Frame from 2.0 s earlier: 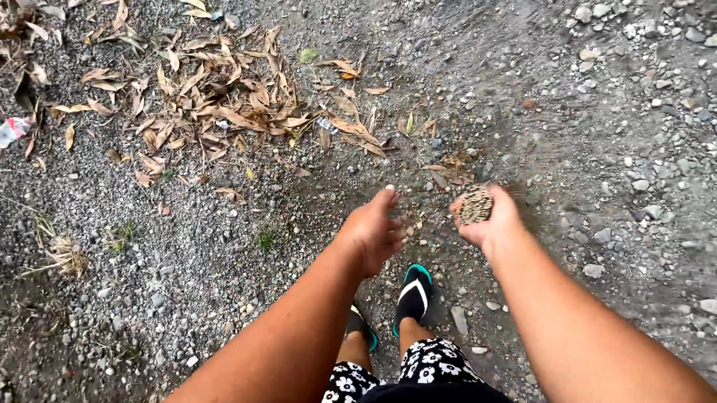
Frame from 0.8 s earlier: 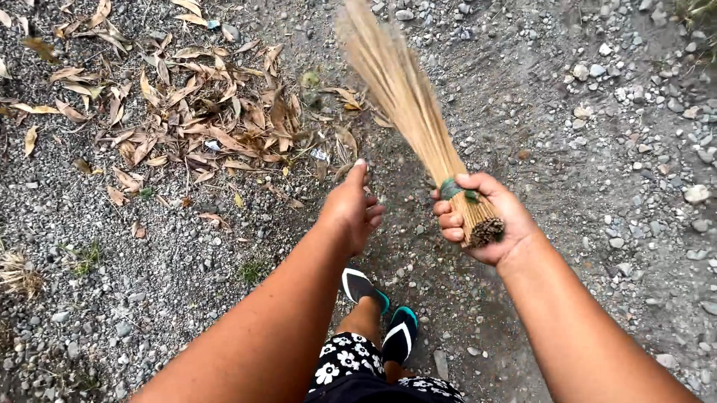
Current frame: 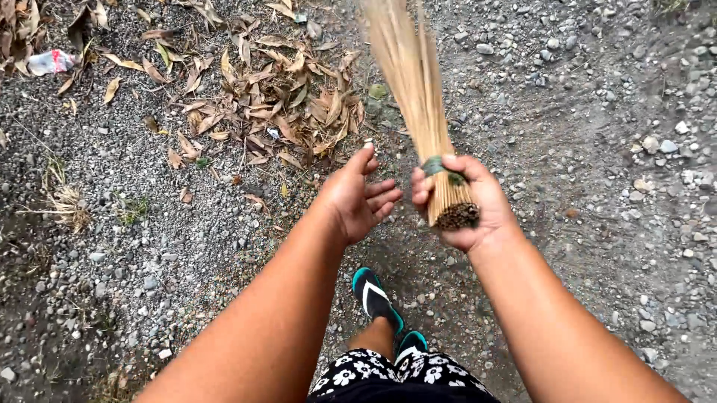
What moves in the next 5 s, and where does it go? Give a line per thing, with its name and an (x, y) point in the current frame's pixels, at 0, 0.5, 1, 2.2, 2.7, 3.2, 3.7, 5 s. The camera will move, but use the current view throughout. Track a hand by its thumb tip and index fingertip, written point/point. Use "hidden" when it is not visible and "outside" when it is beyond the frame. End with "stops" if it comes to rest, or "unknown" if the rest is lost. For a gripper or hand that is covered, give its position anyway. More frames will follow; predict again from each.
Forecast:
stick broom with green binding: (423, 123) (311, 113) (528, 135) outside outside outside outside outside
pile of dry brown leaves: (280, 101) (248, 95) (292, 52) (250, 66) (247, 87) stops
left hand: (366, 147)/(378, 163) (307, 159)/(324, 174) (410, 109)/(417, 130) outside/(325, 7) outside outside outside outside
right hand: (449, 154)/(423, 163) (346, 117)/(339, 134) (531, 120)/(521, 122) outside outside outside outside outside

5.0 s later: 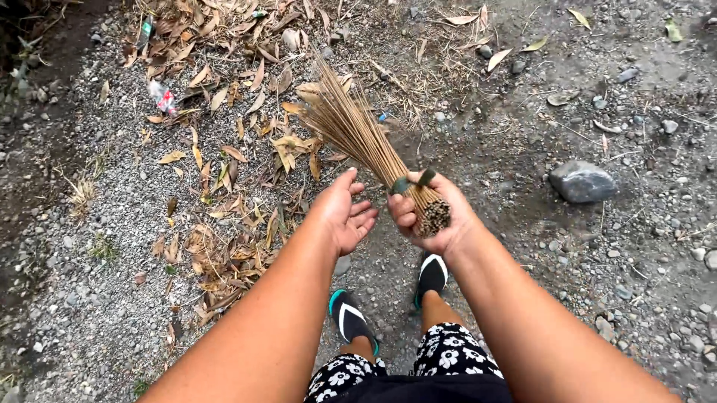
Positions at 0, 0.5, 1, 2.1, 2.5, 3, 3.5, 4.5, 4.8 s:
stick broom with green binding: (372, 151) (485, 115) outside outside outside outside outside outside outside
left hand: (354, 170)/(369, 184) (465, 114)/(463, 136) (671, 61)/(662, 85) outside outside outside outside outside outside
right hand: (417, 175)/(402, 190) (512, 122)/(502, 130) (710, 69)/(685, 69) outside outside outside outside outside outside

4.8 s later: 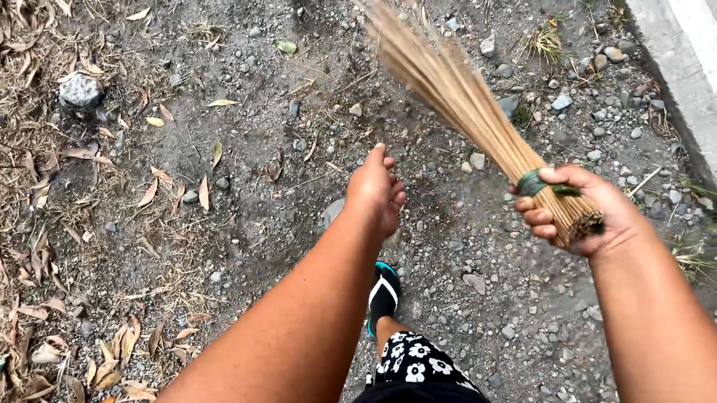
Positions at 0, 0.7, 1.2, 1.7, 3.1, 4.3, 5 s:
stick broom with green binding: (487, 129) (545, 130) (251, 204) (282, 164) (71, 332) (5, 170) outside
left hand: (378, 146)/(397, 162) (417, 138)/(433, 154) (275, 189)/(283, 200) (196, 233)/(215, 233) (8, 385)/(45, 375) outside outside
right hand: (545, 171)/(517, 183) (571, 168)/(552, 178) (314, 223)/(309, 244) (281, 180)/(289, 188) (76, 345)/(82, 356) (19, 196)/(32, 199) outside

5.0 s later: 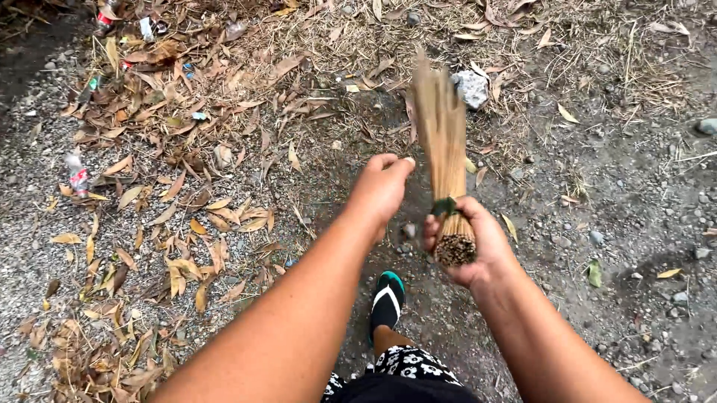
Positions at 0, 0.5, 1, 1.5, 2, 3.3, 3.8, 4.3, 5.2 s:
stick broom with green binding: (447, 166) (348, 155) (447, 134) (337, 94) (240, 47) (346, 83) (315, 107) (182, 289) (234, 129)
left hand: (404, 158)/(393, 156) (352, 174)/(360, 185) (328, 119)/(334, 133) (270, 92)/(280, 109) (216, 87)/(232, 103) (323, 69)/(342, 83) (284, 133)/(302, 147) (206, 265)/(225, 277) (227, 205)/(246, 205)
right hand: (452, 197)/(442, 204) (371, 170)/(364, 182) (438, 125)/(429, 131) (342, 113)/(335, 123) (270, 56)/(271, 67) (336, 81)/(315, 89) (332, 113)/(329, 126) (207, 266)/(215, 277) (229, 77)/(235, 100)

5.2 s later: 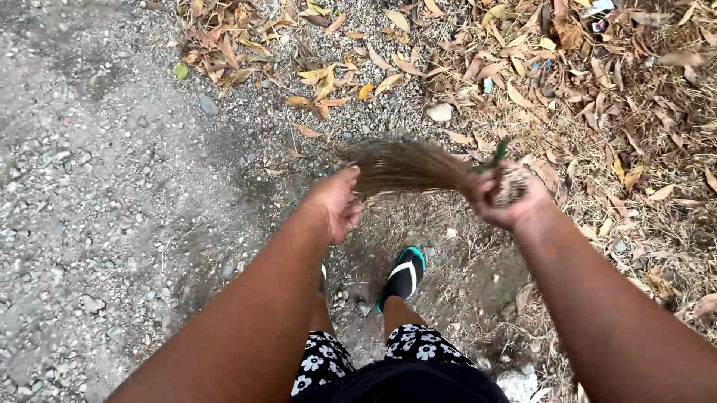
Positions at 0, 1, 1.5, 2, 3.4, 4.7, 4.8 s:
stick broom with green binding: (437, 174) (454, 172) (367, 178) (262, 161) (155, 52) outside outside
pile of dry brown leaves: (224, 43) (224, 43) (224, 43) (224, 43) (224, 43) (224, 43) outside
left hand: (355, 170)/(359, 182) (329, 194)/(332, 203) (261, 212)/(274, 218) (193, 210)/(204, 218) (120, 73)/(143, 89) (12, 71)/(35, 82) outside/(21, 74)
right hand: (495, 170)/(469, 175) (425, 229)/(426, 236) (343, 237)/(348, 241) (300, 150)/(293, 156) (189, 41)/(176, 47) (9, 29)/(23, 39) outside

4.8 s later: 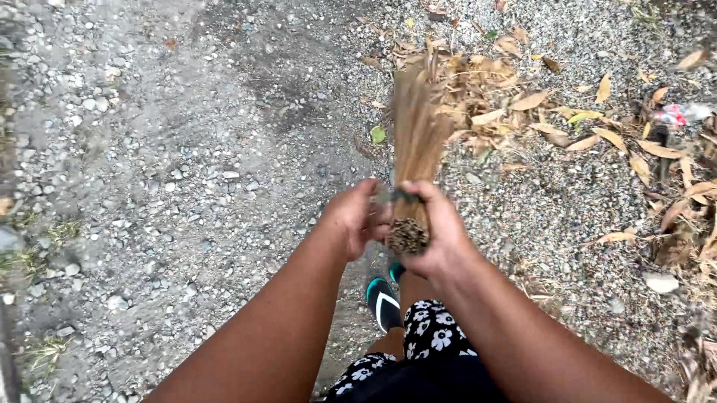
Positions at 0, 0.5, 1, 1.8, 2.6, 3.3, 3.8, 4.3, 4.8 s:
stick broom with green binding: (416, 162) (542, 115) (452, 104) (387, 102) (464, 42) (545, 22) outside outside outside
pile of dry brown leaves: (465, 95) (499, 46) (501, 86) (501, 86) outside outside outside outside outside
left hand: (369, 181)/(377, 192) (411, 121)/(414, 139) (410, 86)/(416, 104) (335, 48)/(336, 67) outside/(342, 19) outside/(402, 3) outside outside outside
right hand: (407, 182)/(399, 190) (564, 128)/(557, 132) (495, 110)/(477, 102) (394, 113)/(382, 121) (497, 60)/(488, 49) (531, 37)/(522, 39) outside outside outside

